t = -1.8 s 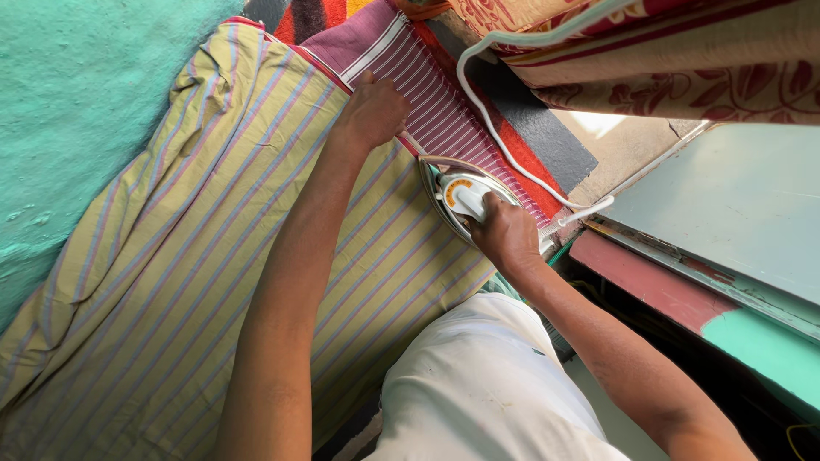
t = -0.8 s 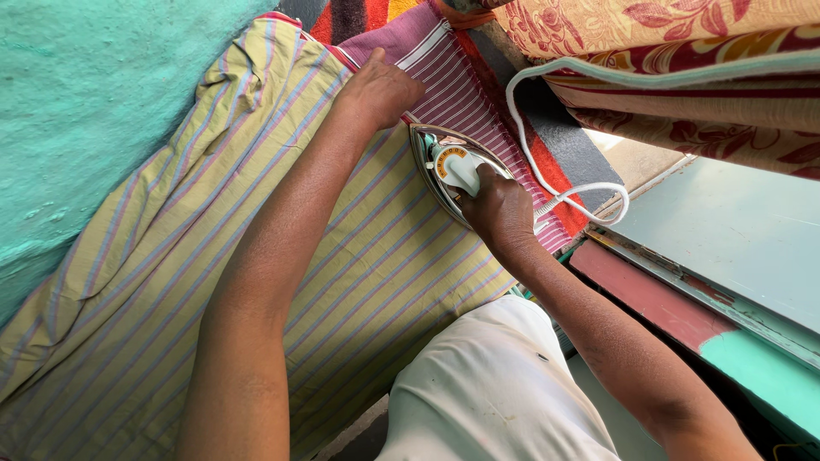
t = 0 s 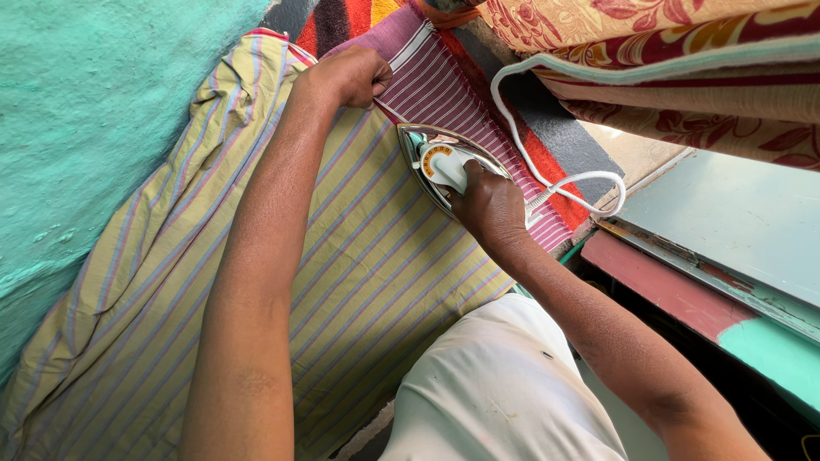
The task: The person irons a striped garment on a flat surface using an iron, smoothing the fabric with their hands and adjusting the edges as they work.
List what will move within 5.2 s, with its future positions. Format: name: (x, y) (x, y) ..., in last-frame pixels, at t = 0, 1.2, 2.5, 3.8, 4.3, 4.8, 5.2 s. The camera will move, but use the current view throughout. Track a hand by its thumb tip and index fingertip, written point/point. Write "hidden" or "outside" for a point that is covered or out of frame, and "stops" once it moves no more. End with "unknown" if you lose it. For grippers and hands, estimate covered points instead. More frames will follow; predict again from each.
white electric iron: (450, 172) (425, 128) (380, 74) (428, 153) (415, 124) (366, 58) (416, 127)
yellow-green striped garment: (218, 262) (205, 263) (232, 278) stops
left hand: (365, 96)/(367, 95) (335, 35)/(331, 32) (301, 13)/outside (351, 91)/(334, 47) (327, 55)/(309, 14) (310, 69)/(285, 4) (316, 73)/(290, 16)
right hand: (451, 188)/(468, 174) (416, 141)/(444, 132) (375, 78)/(400, 51) (425, 158)/(445, 144) (409, 130)/(426, 112) (370, 65)/(390, 56) (412, 132)/(428, 113)

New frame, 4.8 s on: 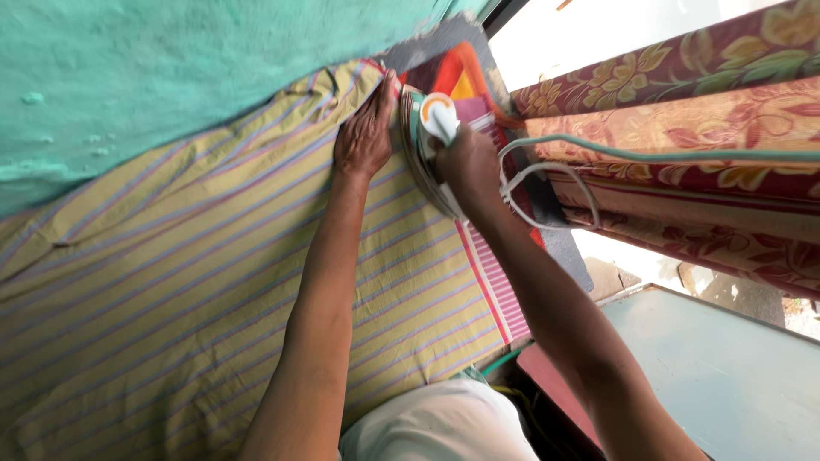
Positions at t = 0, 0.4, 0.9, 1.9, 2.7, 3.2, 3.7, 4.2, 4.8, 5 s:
white electric iron: (433, 138) (452, 203) (435, 173) (466, 243) (466, 237) (461, 196) (454, 166) (447, 187) (440, 292) (418, 236)
purple cloth with white stripes: (493, 262) (493, 262) (493, 262) (508, 225) (479, 178) (476, 217) stops
left hand: (376, 127)/(384, 76) (380, 132)/(384, 85) (372, 126)/(382, 80) (423, 160)/(433, 160) (443, 112)/(445, 98) (448, 103)/(447, 91) (406, 148)/(412, 114) (413, 110)/(428, 81) (387, 107)/(416, 79) (384, 108)/(415, 80)
right hand: (435, 144)/(451, 144) (448, 206)/(464, 196) (433, 177)/(453, 171) (459, 249)/(477, 250) (459, 246)/(477, 247) (458, 200)/(480, 201) (452, 171)/(472, 169) (446, 191)/(466, 186) (430, 302)/(454, 296) (411, 247)/(432, 238)

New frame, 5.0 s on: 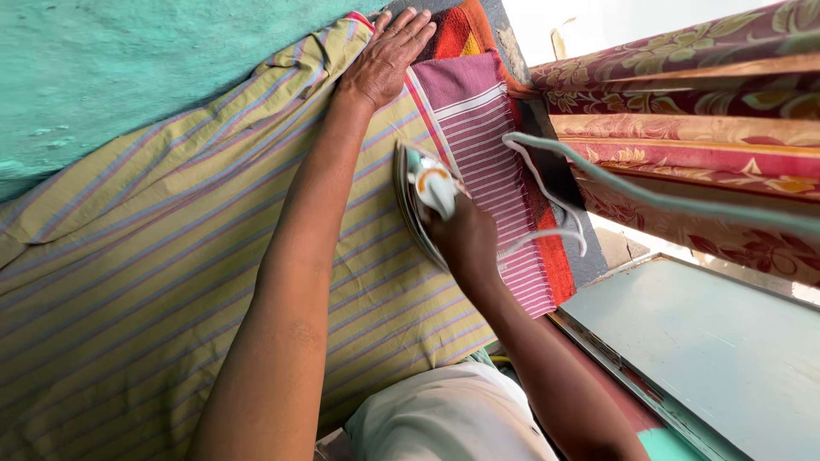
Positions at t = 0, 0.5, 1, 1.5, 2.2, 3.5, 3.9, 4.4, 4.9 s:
white electric iron: (432, 199) (424, 206) (371, 263) (416, 204) (384, 140) (423, 110) (447, 163) (420, 84) (461, 162)
left hand: (394, 54)/(429, 21) (374, 300)/(366, 274) (292, 231)/(272, 201) (273, 218)/(238, 193) (293, 190)/(288, 158) (365, 140)/(356, 92) (363, 143)/(355, 95) (358, 137)/(352, 89) (366, 140)/(359, 92)
right hand: (424, 210)/(447, 201) (415, 200)/(433, 186) (369, 272)/(388, 259) (414, 205)/(432, 194) (383, 137)/(404, 127) (422, 95)/(445, 105) (445, 163)/(460, 159) (422, 75)/(440, 79) (462, 164)/(477, 161)

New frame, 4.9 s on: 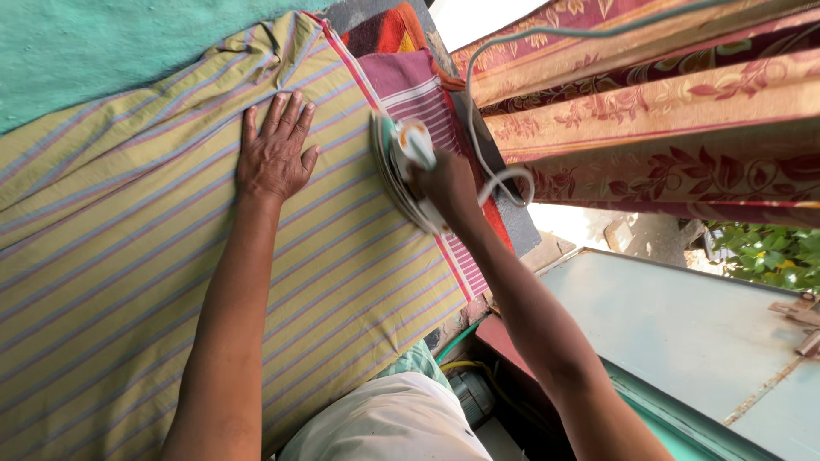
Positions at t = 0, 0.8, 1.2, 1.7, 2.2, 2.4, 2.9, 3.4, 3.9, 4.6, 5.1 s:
white electric iron: (409, 164) (366, 82) (400, 153) (375, 94) (370, 93) (363, 75) (380, 124) (451, 276) (442, 224) (469, 267) (433, 292)
left hand: (317, 148)/(308, 103) (310, 141)/(299, 94) (314, 143)/(302, 98) (316, 145)/(303, 101) (309, 141)/(299, 94) (309, 141)/(299, 94) (310, 148)/(303, 103) (309, 144)/(299, 100) (379, 337)/(364, 306) (370, 331)/(341, 316) (330, 339)/(300, 329)
right hand: (410, 165)/(423, 163) (362, 68)/(383, 69) (394, 139)/(407, 140) (371, 77)/(390, 80) (366, 70)/(385, 76) (358, 52)/(379, 56) (380, 116)/(395, 121) (453, 278)/(466, 267) (446, 224)/(461, 216) (482, 279)/(489, 266) (446, 314)/(452, 288)

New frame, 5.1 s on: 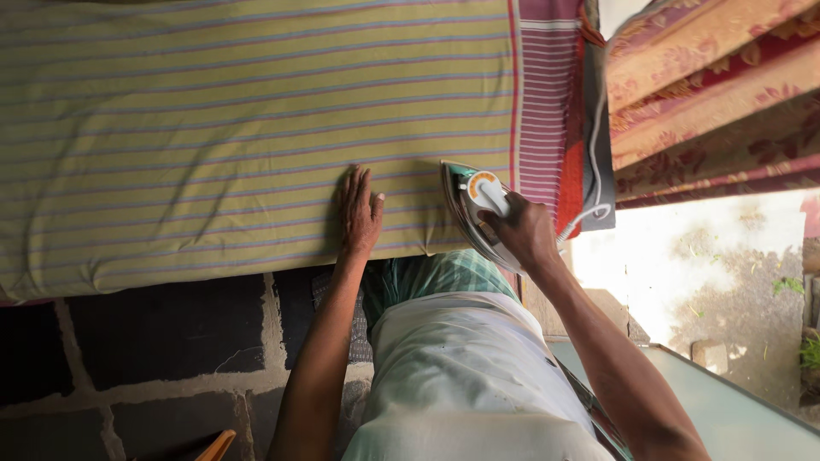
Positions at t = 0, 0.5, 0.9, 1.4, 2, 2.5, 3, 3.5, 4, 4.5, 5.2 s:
white electric iron: (482, 210) (401, 116) (406, 139) (507, 222) (439, 145) stops
yellow-green striped garment: (250, 122) (250, 122) (250, 122) (250, 122) (250, 122) (318, 125) (315, 122) (309, 120) (321, 119) (315, 124) (321, 127)
left hand: (379, 196)/(365, 170) (311, 196)/(294, 171) (320, 204)/(301, 178) (301, 217)/(278, 198) (299, 228)/(274, 208) (297, 218)/(272, 198) stops
right hand: (482, 216)/(500, 206) (383, 108)/(402, 99) (400, 139)/(417, 130) (506, 234)/(523, 218) (536, 155)/(544, 149) (540, 234)/(544, 230) (542, 235)/(547, 235) (557, 233)/(557, 233) (543, 228)/(545, 229) (545, 228)/(547, 228) (543, 232)/(552, 231)

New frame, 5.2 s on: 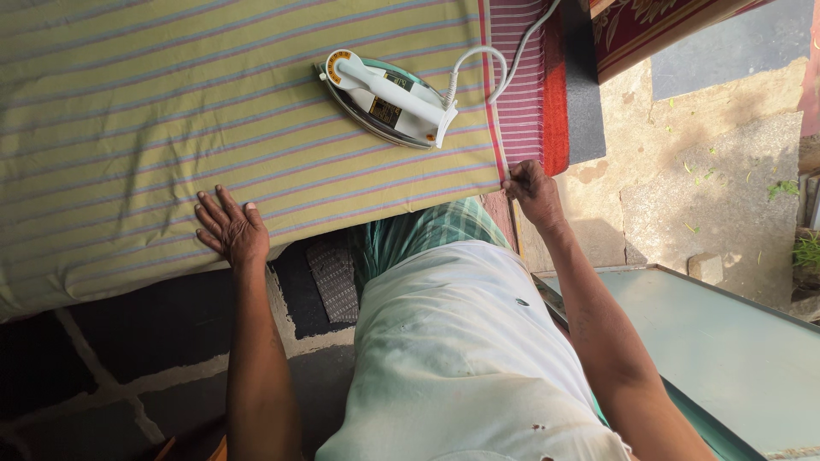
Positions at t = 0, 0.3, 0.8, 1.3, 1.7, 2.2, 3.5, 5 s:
white electric iron: (387, 101) (387, 101) (358, 92) (491, 149) (480, 38) (497, 150) (239, 82) (301, 171)
yellow-green striped garment: (231, 109) (229, 110) (171, 105) stops
left hand: (248, 203)/(217, 187) (250, 205)/(218, 188) (287, 168)/(262, 144) (282, 158)/(254, 138) (282, 156)/(253, 137) (270, 165)/(238, 146) (6, 204)/outside (256, 253)/(221, 232)
right hand: (507, 180)/(515, 178) (516, 177)/(520, 175) (332, 89)/(361, 67) (480, 140)/(507, 143) (482, 12)/(508, 16) (482, 143)/(505, 139) (165, 86)/(165, 59) (267, 187)/(260, 167)

